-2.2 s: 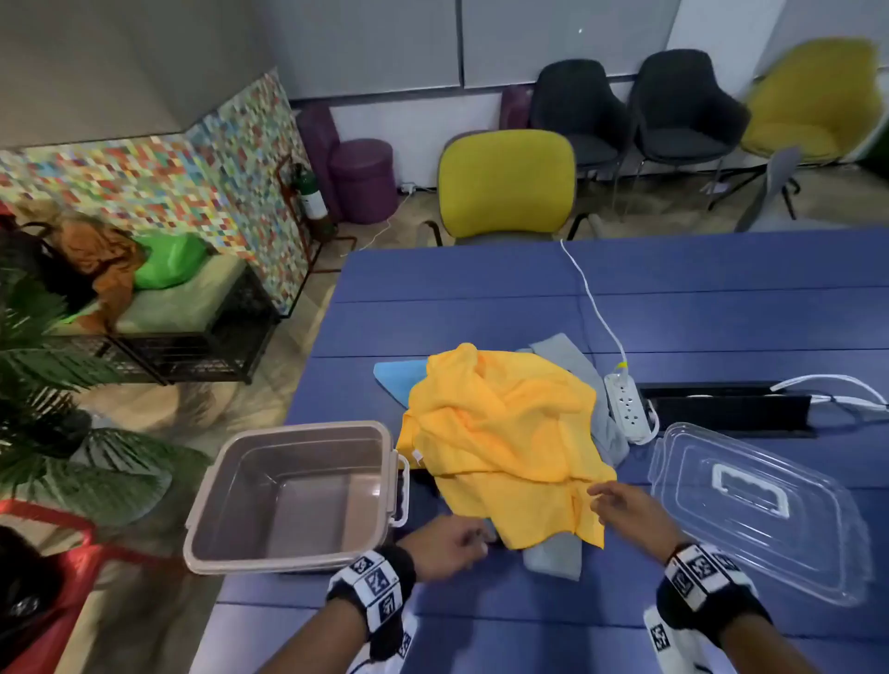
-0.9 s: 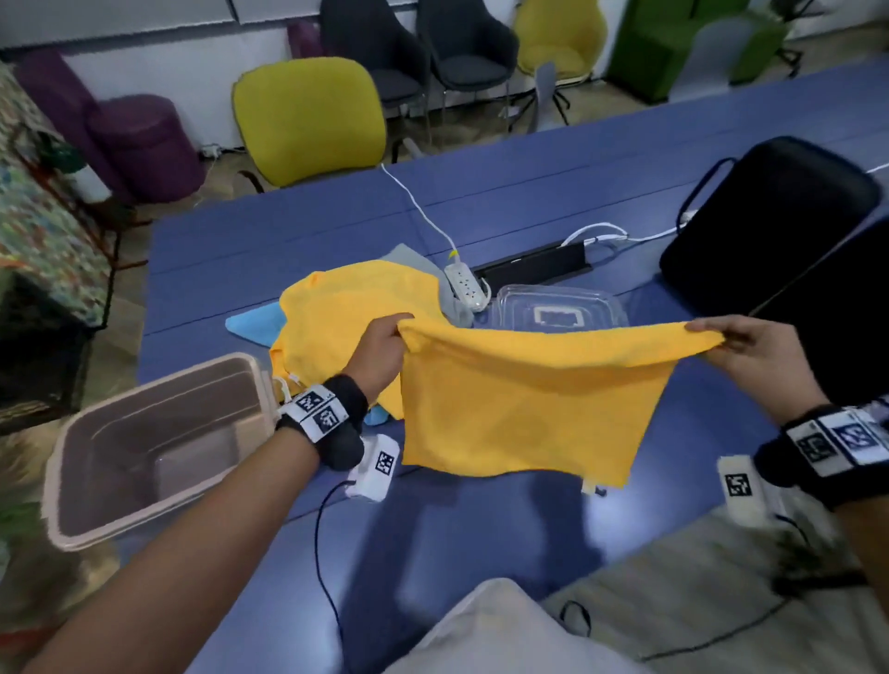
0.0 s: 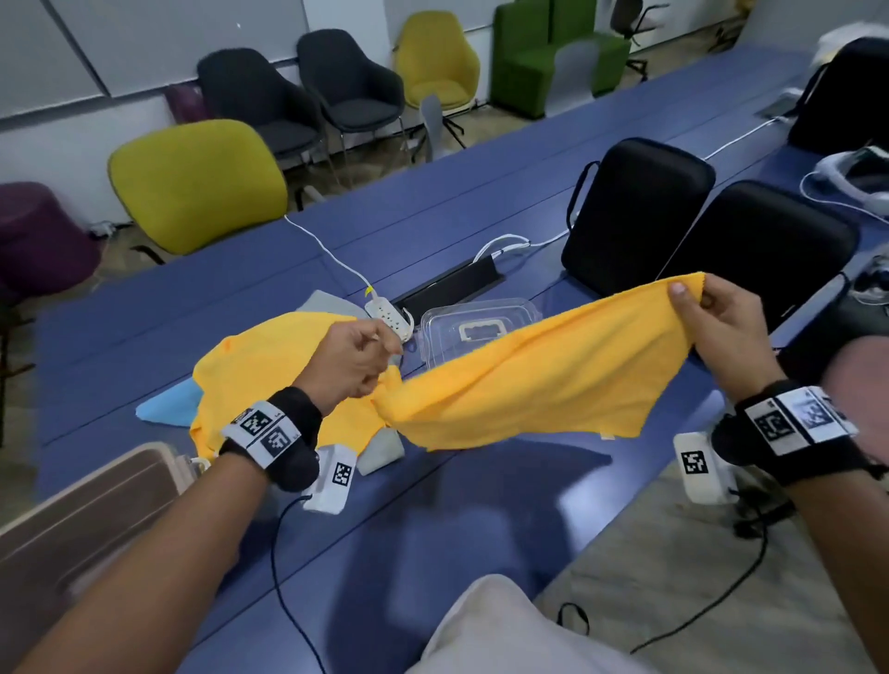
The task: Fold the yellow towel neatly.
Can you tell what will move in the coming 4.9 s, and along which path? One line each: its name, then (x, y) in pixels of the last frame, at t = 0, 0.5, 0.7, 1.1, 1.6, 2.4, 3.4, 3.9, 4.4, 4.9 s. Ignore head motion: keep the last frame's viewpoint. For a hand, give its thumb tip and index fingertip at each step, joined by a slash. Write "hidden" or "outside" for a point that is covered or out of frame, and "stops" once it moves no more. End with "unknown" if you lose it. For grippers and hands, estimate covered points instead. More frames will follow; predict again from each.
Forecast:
yellow towel: (556, 375) (618, 375) (613, 387) (604, 398) (568, 407) (521, 394) (479, 423) (493, 363) (536, 362) (545, 392)
left hand: (382, 342)/(393, 353) (526, 425)/(522, 396) (535, 400)/(520, 353) (468, 408)/(465, 421) (460, 411)/(457, 395) (411, 334)/(411, 347) (479, 363)/(450, 359) (474, 404)/(465, 401) (484, 456)/(481, 464) (486, 476)/(473, 472)
right hand: (673, 284)/(665, 305) (593, 286)/(590, 304) (621, 272)/(608, 280) (692, 265)/(678, 279) (679, 312)/(679, 325) (622, 305)/(631, 308) (486, 355)/(452, 331) (517, 273)/(504, 258) (563, 272)/(554, 265) (573, 301)/(566, 292)

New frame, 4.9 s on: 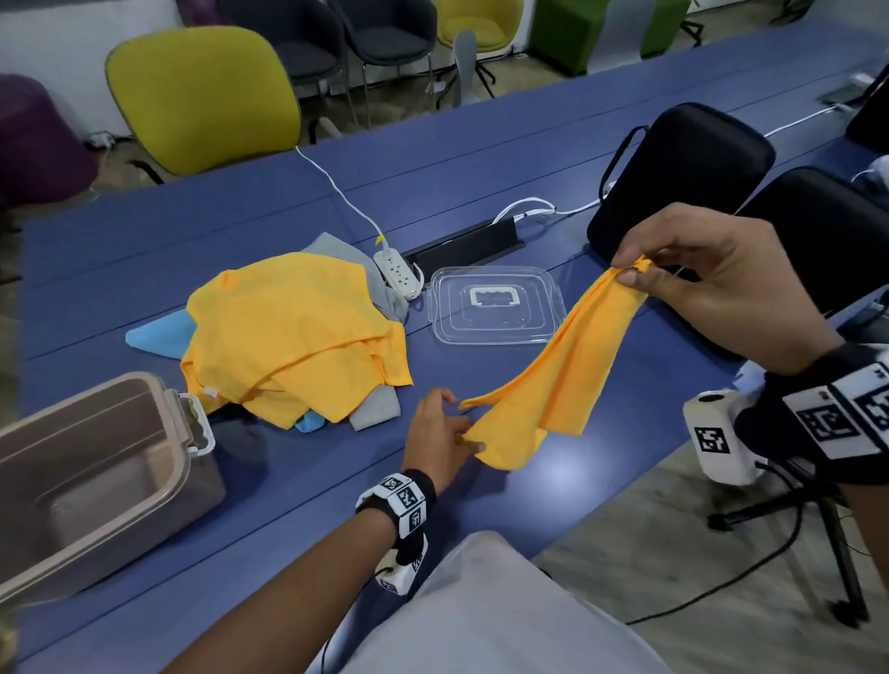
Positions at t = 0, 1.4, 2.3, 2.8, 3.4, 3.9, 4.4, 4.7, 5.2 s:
yellow towel: (567, 372) (505, 408) (501, 445) (504, 411) (492, 413) (466, 406) (495, 361) (506, 352) (508, 398)
left hand: (483, 448)/(472, 443) (377, 486)/(392, 477) (390, 412)/(384, 405) (421, 376)/(410, 388) (479, 384)/(467, 385) (420, 372)/(439, 357) (470, 348)/(471, 342) (482, 354)/(477, 342) (448, 444)/(459, 433)
right hand: (622, 277)/(616, 265) (619, 450)/(611, 445) (571, 406)/(576, 405) (556, 373)/(563, 375) (475, 391)/(467, 378) (498, 397)/(503, 388) (530, 381)/(532, 354) (524, 359)/(523, 350) (548, 455)/(537, 440)

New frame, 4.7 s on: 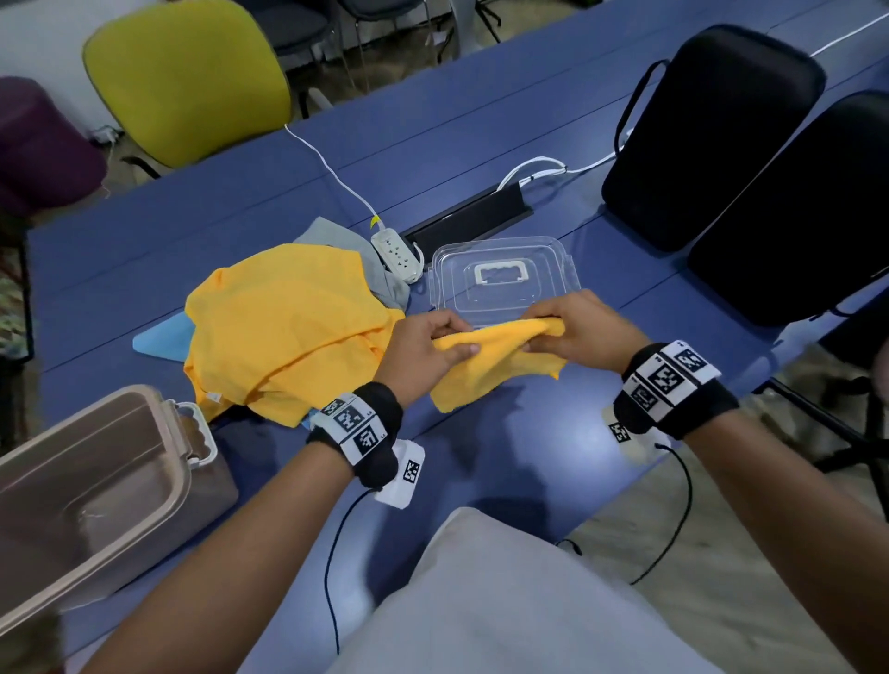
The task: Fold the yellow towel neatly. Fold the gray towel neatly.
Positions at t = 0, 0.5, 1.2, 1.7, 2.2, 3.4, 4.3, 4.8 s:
yellow towel: (493, 356) (507, 397) (499, 426) (495, 417) (504, 419) (530, 396) stops
gray towel: (379, 400) (379, 400) (379, 400) (379, 400) (379, 400) (378, 368) (256, 353) (307, 351)
left hand: (477, 349)/(471, 337) (452, 440)/(463, 428) (445, 412)/(434, 425) (455, 419)/(450, 385) (464, 404)/(466, 394) (373, 359)/(375, 364) (30, 201)/(30, 208) (85, 316)/(76, 327)
right hand: (524, 350)/(524, 341) (560, 446)/(547, 431) (547, 414)/(550, 413) (543, 413)/(530, 387) (553, 422)/(531, 395) (432, 367)/(422, 350) (428, 280)/(412, 274) (472, 214)/(466, 229)

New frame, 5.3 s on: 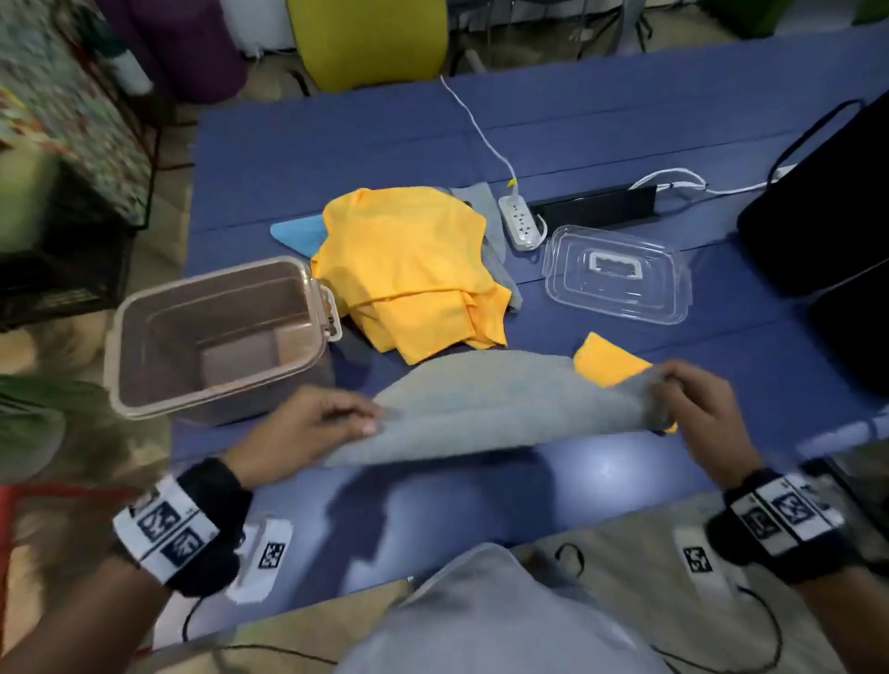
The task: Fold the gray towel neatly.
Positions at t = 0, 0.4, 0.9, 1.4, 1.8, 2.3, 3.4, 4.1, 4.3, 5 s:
gray towel: (493, 406) (485, 466) (483, 451) (482, 436) (479, 435) (474, 436) (469, 425) (460, 434) (464, 437) (468, 443)
left hand: (384, 427)/(390, 425) (395, 534)/(391, 537) (369, 427)/(370, 430) (374, 402)/(373, 395) (375, 403)/(373, 402) (369, 395)/(368, 398) (334, 412)/(333, 412) (425, 401)/(423, 403) (438, 404)/(436, 402) (438, 406)/(442, 403)
right hand: (655, 381)/(648, 389) (608, 484)/(605, 494) (600, 427)/(603, 436) (580, 419)/(583, 424) (569, 386)/(574, 394) (562, 375)/(558, 369) (585, 359)/(581, 360) (473, 396)/(477, 394) (455, 402)/(455, 399) (450, 415)/(444, 407)

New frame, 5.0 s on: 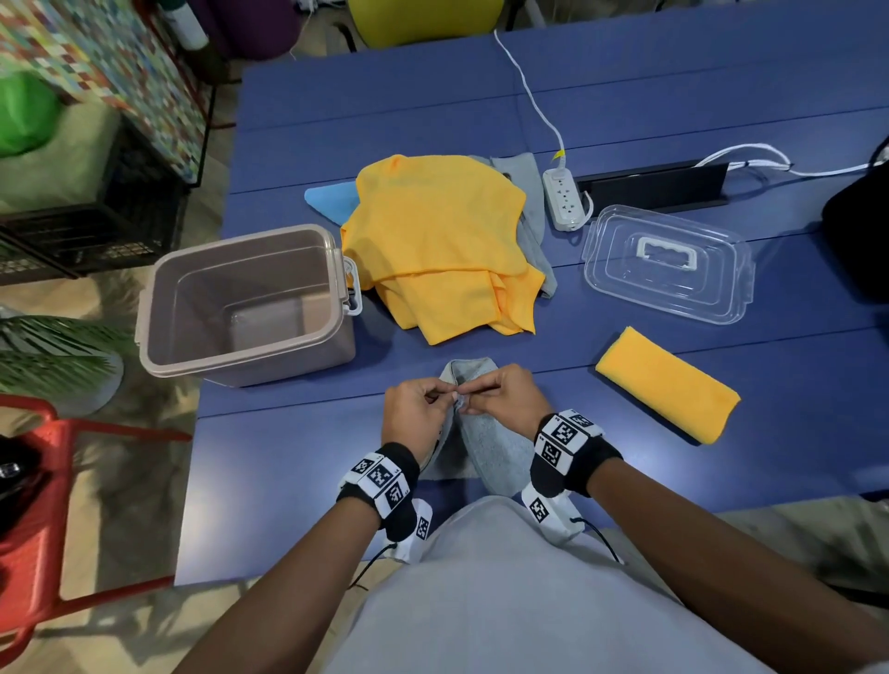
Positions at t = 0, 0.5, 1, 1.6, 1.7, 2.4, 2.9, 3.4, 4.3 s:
gray towel: (479, 434) (488, 446) (458, 347) (481, 442) (481, 443) (464, 428) (474, 425) (468, 407) (458, 381)
left hand: (452, 393)/(457, 390) (463, 408)/(473, 399) (369, 342)/(398, 328) (417, 519)/(433, 493) (417, 525)/(432, 499) (484, 527)/(488, 462) (426, 499)/(444, 466) (410, 420)/(419, 419) (471, 430)/(486, 386)
right hand: (464, 403)/(458, 394) (502, 393)/(472, 374) (525, 330)/(524, 328) (562, 493)/(534, 477) (577, 501)/(539, 483) (527, 479)/(490, 437) (560, 473)/(530, 453) (518, 415)/(520, 405) (502, 373)/(518, 367)

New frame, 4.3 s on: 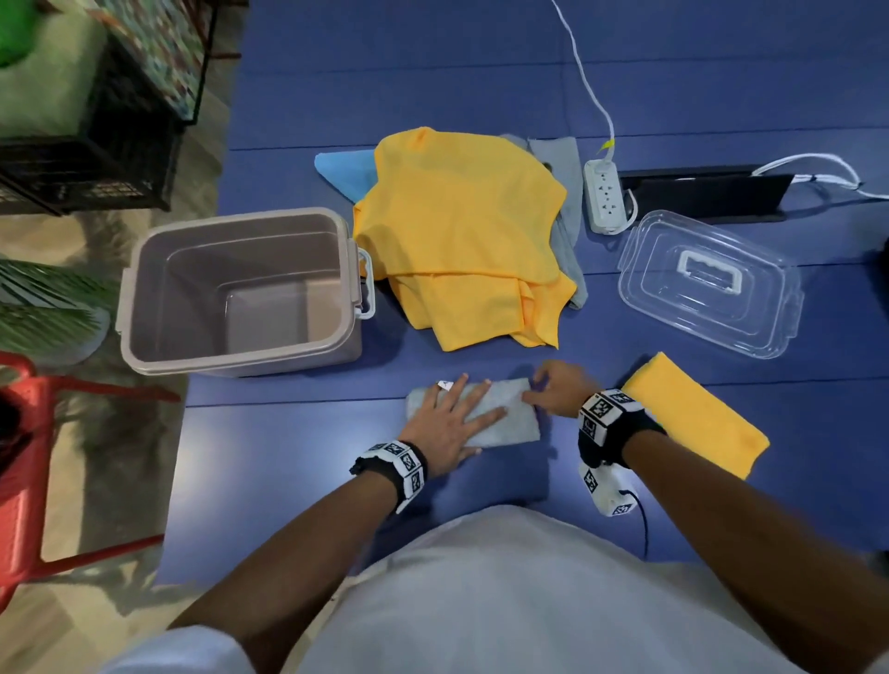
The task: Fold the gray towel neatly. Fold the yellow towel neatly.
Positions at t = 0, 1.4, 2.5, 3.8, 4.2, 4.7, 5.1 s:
gray towel: (479, 414) (291, 440) stops
yellow towel: (458, 208) (538, 279) (506, 397) (496, 464) (494, 458) (494, 461) (505, 443)
left hand: (481, 448)/(501, 403) (418, 308)/(437, 266) (370, 365)/(367, 386) (380, 423)/(372, 437) (384, 411)/(381, 410) (380, 409)/(381, 409) (385, 405)/(381, 402)
right hand: (519, 392)/(537, 385) (694, 280)/(680, 277) (689, 371)/(681, 371) (624, 434)/(620, 423) (595, 405)/(601, 398) (599, 410)/(603, 415) (624, 400)/(630, 396)

